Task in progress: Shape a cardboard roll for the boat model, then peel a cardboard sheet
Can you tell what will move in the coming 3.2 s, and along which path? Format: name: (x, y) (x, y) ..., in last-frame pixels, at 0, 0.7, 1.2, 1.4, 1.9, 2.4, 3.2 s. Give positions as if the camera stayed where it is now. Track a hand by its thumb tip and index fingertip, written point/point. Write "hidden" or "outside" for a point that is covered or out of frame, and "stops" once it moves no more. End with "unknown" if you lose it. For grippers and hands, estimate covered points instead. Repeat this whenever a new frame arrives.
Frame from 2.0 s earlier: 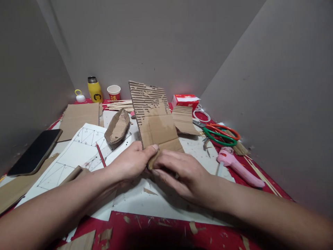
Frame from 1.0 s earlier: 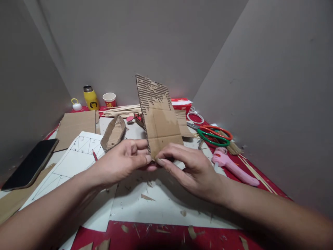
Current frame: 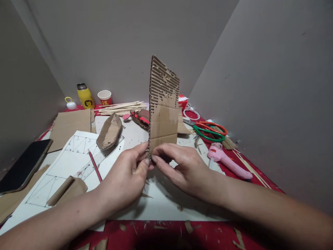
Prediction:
corrugated cardboard sheet: (164, 115) (167, 120) (171, 109) (169, 115) (158, 123) (174, 131) (165, 117)
left hand: (155, 159)/(164, 157) (157, 159)/(165, 160) (152, 158)/(164, 147) (152, 157)/(166, 147) (150, 162)/(160, 161) (151, 169)/(169, 155) (147, 159)/(157, 147)
right hand: (156, 157)/(155, 163) (156, 163)/(160, 165) (156, 161)/(163, 161) (159, 157)/(166, 166) (155, 166)/(161, 174) (160, 180)/(170, 187) (151, 150)/(162, 153)

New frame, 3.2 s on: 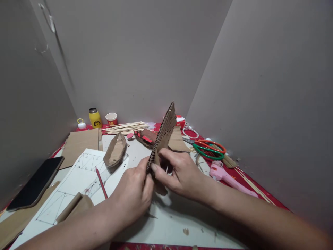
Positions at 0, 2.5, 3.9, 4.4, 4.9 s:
corrugated cardboard sheet: (164, 138) (123, 120) (139, 131) (151, 144) (143, 141)
brown paper liner piece: (161, 182) (176, 231) hidden hidden hidden
left hand: (151, 174)/(159, 163) (117, 136)/(118, 129) (129, 144)/(128, 140) (142, 152)/(141, 145) (136, 144)/(136, 139)
right hand: (154, 166)/(164, 169) (197, 212)/(181, 216) (141, 164)/(132, 166) (169, 144)/(162, 139) (165, 148)/(162, 152)

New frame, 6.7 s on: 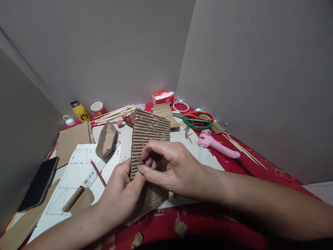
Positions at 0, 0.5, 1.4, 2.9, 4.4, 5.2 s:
corrugated cardboard sheet: (149, 158) (151, 163) (146, 155) (133, 160) (130, 150) (123, 144)
left hand: (152, 165)/(161, 165) (151, 168)/(158, 170) (144, 160)/(153, 152) (124, 154)/(130, 147) (123, 154)/(130, 143) (121, 149)/(130, 145)
right hand: (142, 167)/(147, 166) (147, 162)/(147, 168) (148, 154)/(150, 161) (149, 152)/(154, 161) (147, 125)/(147, 132) unknown

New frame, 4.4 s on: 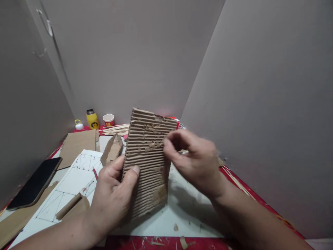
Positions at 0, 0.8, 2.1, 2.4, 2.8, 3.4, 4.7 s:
corrugated cardboard sheet: (148, 162) (141, 155) (140, 160) (144, 166) (146, 169) (145, 170) (139, 158)
left hand: (141, 164)/(148, 155) (139, 160)/(147, 158) (141, 162)/(146, 159) (144, 165)/(150, 158) (145, 167)/(151, 159) (145, 164)/(149, 158) (133, 152)/(133, 153)

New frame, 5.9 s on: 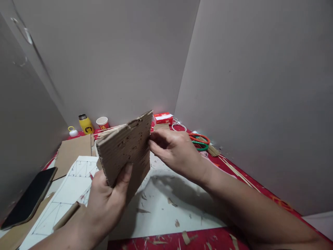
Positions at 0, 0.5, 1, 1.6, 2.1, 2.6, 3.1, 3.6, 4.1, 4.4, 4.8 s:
corrugated cardboard sheet: (129, 154) (125, 163) (136, 173) (136, 165) (135, 168) (132, 166) (134, 165) (136, 170) (134, 174) (135, 171) (133, 164)
left hand: (131, 167)/(137, 168) (122, 154)/(121, 154) (126, 156)/(126, 154) (138, 164)/(141, 157) (135, 165)/(138, 157) (130, 161)/(130, 154) (134, 164)/(140, 161) (138, 162)/(140, 162) (125, 156)/(125, 157) (124, 156)/(124, 155) (131, 162)/(133, 155)
right hand: (151, 142)/(149, 146) (167, 121)/(170, 126) (290, 176)/(227, 164) (134, 158)/(145, 114) (134, 159)/(146, 113) (152, 141)/(153, 118) (139, 156)/(140, 155) (143, 153)/(141, 160) (155, 164)/(156, 166) (150, 137)/(151, 115) (138, 151)/(138, 131)

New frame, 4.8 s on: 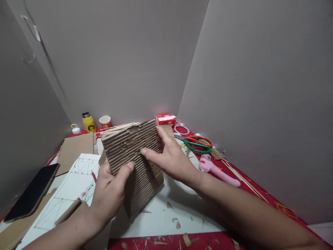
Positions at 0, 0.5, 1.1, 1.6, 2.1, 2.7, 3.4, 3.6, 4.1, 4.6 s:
corrugated cardboard sheet: (136, 163) (139, 169) (139, 168) (140, 170) (138, 169) (137, 165) (139, 174) (135, 170) (133, 163) (138, 166)
left hand: (134, 161)/(136, 154) (131, 160)/(133, 159) (133, 159)/(132, 149) (130, 156)/(132, 147) (128, 152)/(129, 148) (139, 162)/(142, 154) (127, 156)/(129, 149) (129, 159)/(133, 153) (129, 158)/(132, 149) (135, 161)/(142, 155)
right hand: (141, 150)/(141, 130) (158, 139)/(145, 128) (146, 144)/(144, 129) (155, 139)/(146, 133) (150, 146)/(151, 146) (149, 149)/(146, 154) (149, 157)/(145, 156) (147, 155)/(145, 157) (147, 155)/(148, 161) (140, 159)/(151, 153)

